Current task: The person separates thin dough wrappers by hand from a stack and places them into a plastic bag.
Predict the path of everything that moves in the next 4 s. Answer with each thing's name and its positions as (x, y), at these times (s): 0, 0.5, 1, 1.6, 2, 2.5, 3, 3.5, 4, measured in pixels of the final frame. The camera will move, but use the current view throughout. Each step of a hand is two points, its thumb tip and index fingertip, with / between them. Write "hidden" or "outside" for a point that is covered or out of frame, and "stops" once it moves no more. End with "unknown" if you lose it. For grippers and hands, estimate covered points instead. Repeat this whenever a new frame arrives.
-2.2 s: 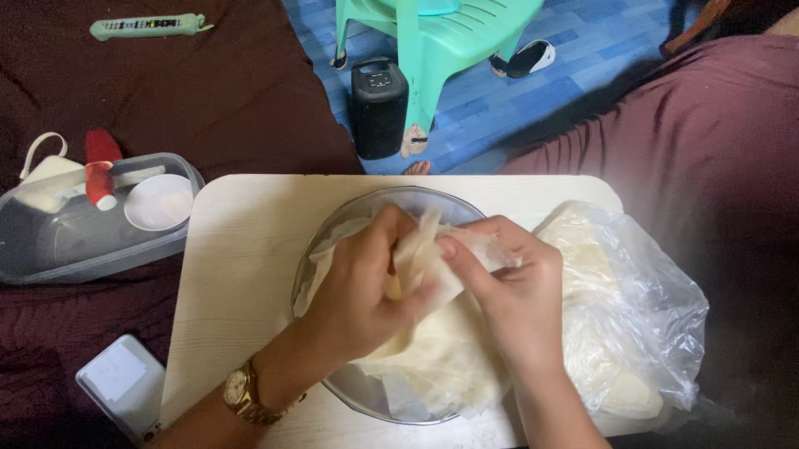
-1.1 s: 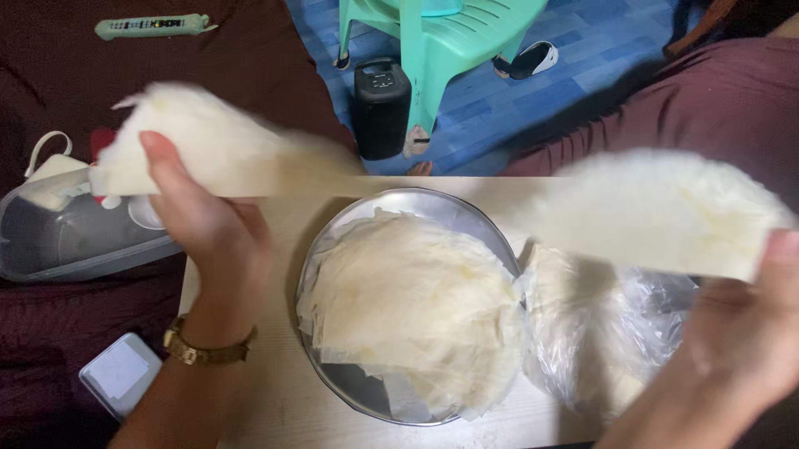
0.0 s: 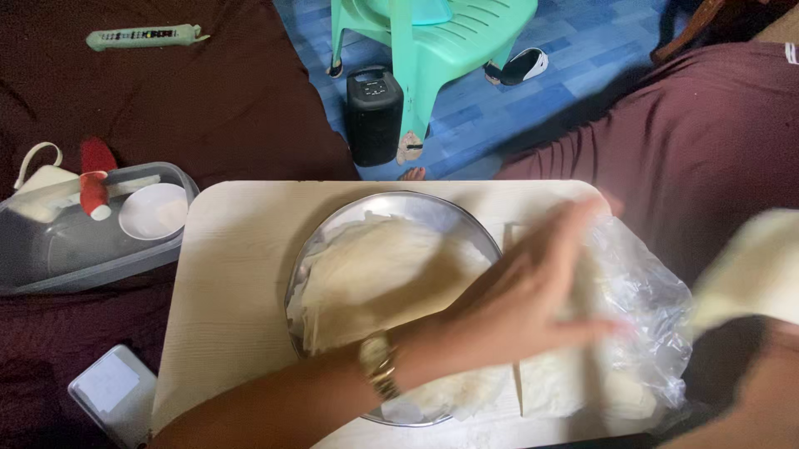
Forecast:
thin pale dough wrapper: (755, 268) (457, 266) (428, 232) (416, 219) (418, 216) (423, 217) (429, 220) (422, 227) (436, 239)
left hand: (627, 330)/(595, 213) (451, 238)/(456, 228) (421, 220)/(419, 225) (436, 247)/(442, 233) (437, 247)/(442, 236) (436, 251)/(442, 238) (436, 249)/(440, 239) stops
right hand: (752, 260)/(762, 246) (477, 232)/(490, 180) (444, 252)/(459, 220) (454, 253)/(458, 232) (451, 256)/(458, 242) (454, 253)/(459, 238) (451, 257)/(456, 242) (467, 254)/(476, 249) (463, 250)/(471, 251)

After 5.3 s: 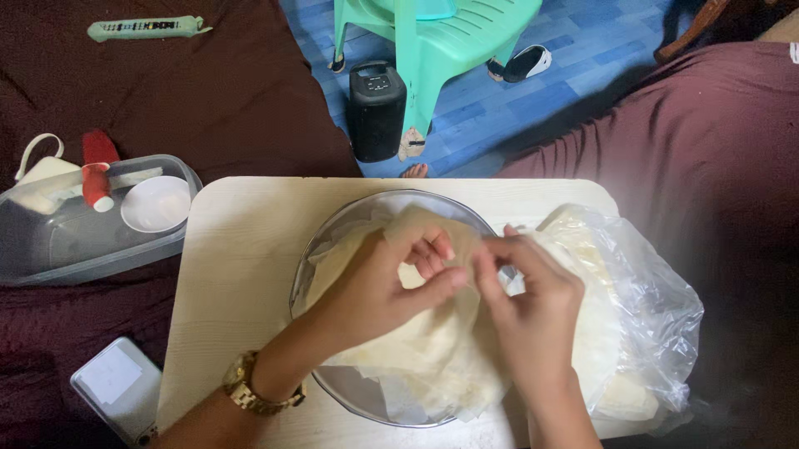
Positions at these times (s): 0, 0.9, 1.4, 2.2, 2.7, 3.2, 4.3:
thin pale dough wrapper: (443, 256) (449, 281) (459, 280) (414, 217) (382, 197) (292, 158) (328, 179)
thin translucent dough wrapper: hidden hidden hidden (507, 236) (495, 236) (583, 235) (416, 291)
left hand: (461, 281)/(447, 256) (438, 278)/(425, 277) (458, 270)/(429, 253) (385, 199)/(391, 202) (345, 191)/(367, 186) (235, 144)/(260, 146) (298, 142)/(323, 177)
right hand: (475, 255)/(477, 246) (491, 247)/(485, 231) (481, 254)/(481, 256) (550, 236)/(555, 231) (508, 228)/(531, 199) (633, 226)/(658, 210) (485, 278)/(494, 249)

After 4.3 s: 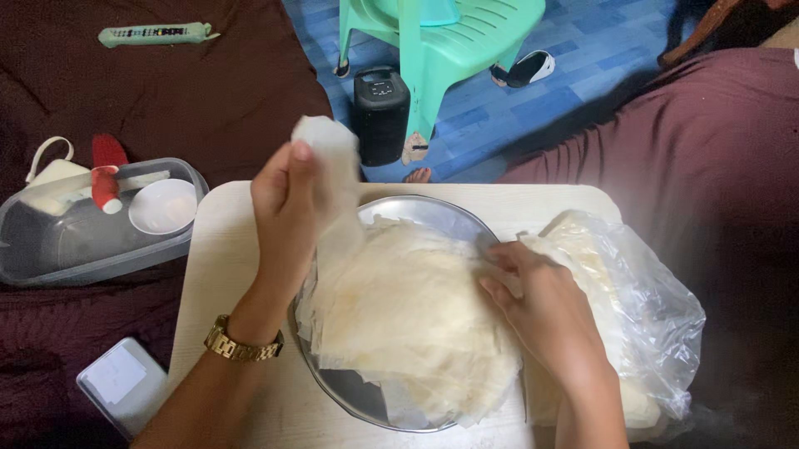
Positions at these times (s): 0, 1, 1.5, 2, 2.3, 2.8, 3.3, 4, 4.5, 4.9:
half-round bunch of thin dough wrappers: (584, 306) (584, 306) (584, 306) (584, 275) (545, 301) (436, 273) (447, 284) hidden (446, 296) hidden
thin pale dough wrapper: (331, 181) (427, 288) (439, 301) (439, 301) hidden hidden hidden hidden hidden hidden
left hand: (302, 145)/(326, 179) (369, 304)/(357, 279) (415, 315)/(408, 273) (445, 294)/(432, 261) (457, 339)/(473, 283) (447, 278)/(428, 274) (451, 283)/(441, 277) (426, 277)/(446, 268) (419, 287)/(447, 265) (407, 262)/(445, 247)
right hand: (487, 280)/(496, 252) (494, 277)/(496, 275) (556, 297)/(561, 250) (620, 252)/(635, 243) (570, 260)/(576, 244) (454, 297)/(460, 264) (471, 284)/(470, 266) (497, 260)/(518, 249) (480, 268)/(498, 263) (516, 246)/(523, 244)

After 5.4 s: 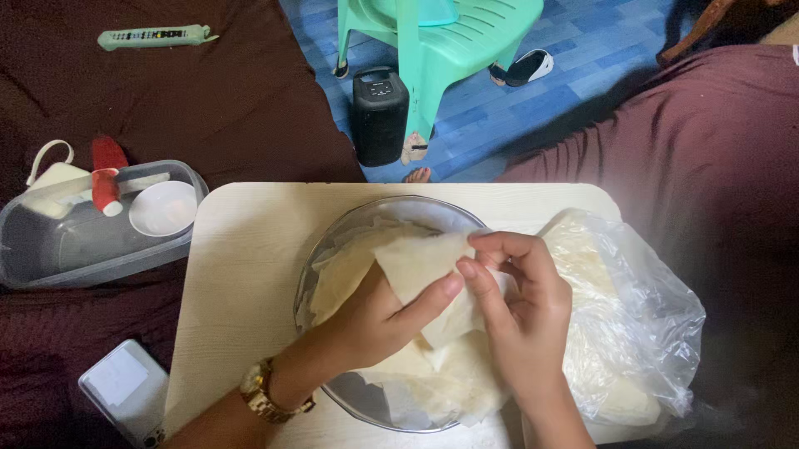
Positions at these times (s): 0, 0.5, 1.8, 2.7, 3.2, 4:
half-round bunch of thin dough wrappers: (434, 281) (432, 289) (386, 259) (450, 225) (420, 293) (445, 325)
left hand: (454, 286)/(466, 259) (449, 289)/(464, 263) (407, 255)/(416, 214) (403, 220)/(396, 262) (406, 231)/(432, 236) (441, 282)/(439, 269)
right hand: (463, 268)/(476, 243) (471, 267)/(480, 254) (468, 277)/(457, 254) (506, 250)/(536, 227) (423, 304)/(416, 287) (453, 294)/(455, 268)

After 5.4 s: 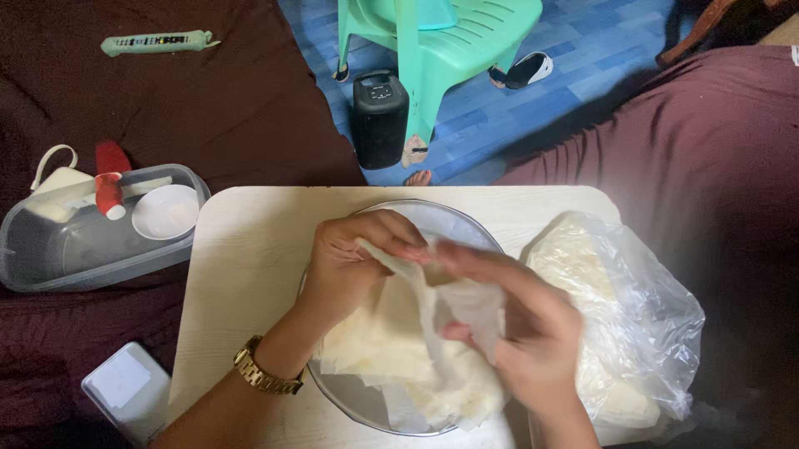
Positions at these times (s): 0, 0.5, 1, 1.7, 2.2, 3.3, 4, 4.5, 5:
half-round bunch of thin dough wrappers: (418, 299) (392, 273) (392, 260) (316, 312) (350, 368) (352, 310) (450, 242) (440, 256) (427, 252)
thin translucent dough wrapper: (472, 312) (429, 298) (449, 298) (495, 262) (480, 253) (454, 268) hidden hidden hidden
left hand: (412, 267)/(407, 258) (374, 226)/(381, 223) (364, 210)/(362, 218) (375, 223)/(388, 236) (420, 288)/(417, 286) (307, 119)/(352, 145) (414, 231)/(420, 226) (428, 250)/(436, 231) (434, 268)/(422, 251)
right hand: (466, 311)/(462, 273) (422, 302)/(425, 268) (463, 285)/(458, 282) (517, 268)/(508, 256) (566, 220)/(555, 217) (408, 309)/(405, 295) (506, 251)/(509, 247) (456, 279)/(466, 239) (443, 285)/(442, 241)

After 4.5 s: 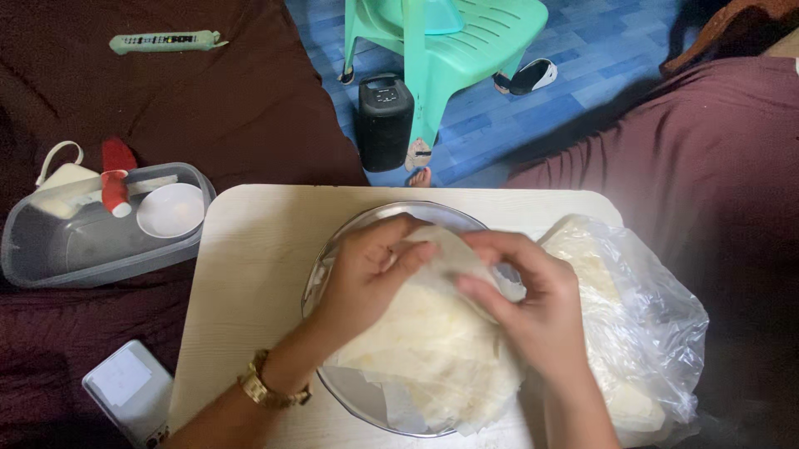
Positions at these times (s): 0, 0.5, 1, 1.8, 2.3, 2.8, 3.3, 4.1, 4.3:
half-round bunch of thin dough wrappers: (443, 259) (431, 256) (435, 282) (440, 285) (439, 284) (437, 284) (436, 284) (432, 269) (432, 276)
left hand: (431, 253)/(439, 234) (437, 272)/(425, 254) (437, 270)/(432, 257) (438, 276)/(446, 265) (440, 277)/(446, 266) (438, 275)/(445, 261) (446, 280)/(444, 267) (440, 280)/(443, 264) (438, 275)/(440, 261)
right hand: (458, 283)/(469, 243) (447, 289)/(446, 245) (449, 281)/(456, 251) (464, 273)/(464, 247) (465, 271)/(470, 252) (461, 275)/(465, 257) (464, 286)/(465, 266) (460, 282)/(464, 267) (462, 282)/(460, 261)

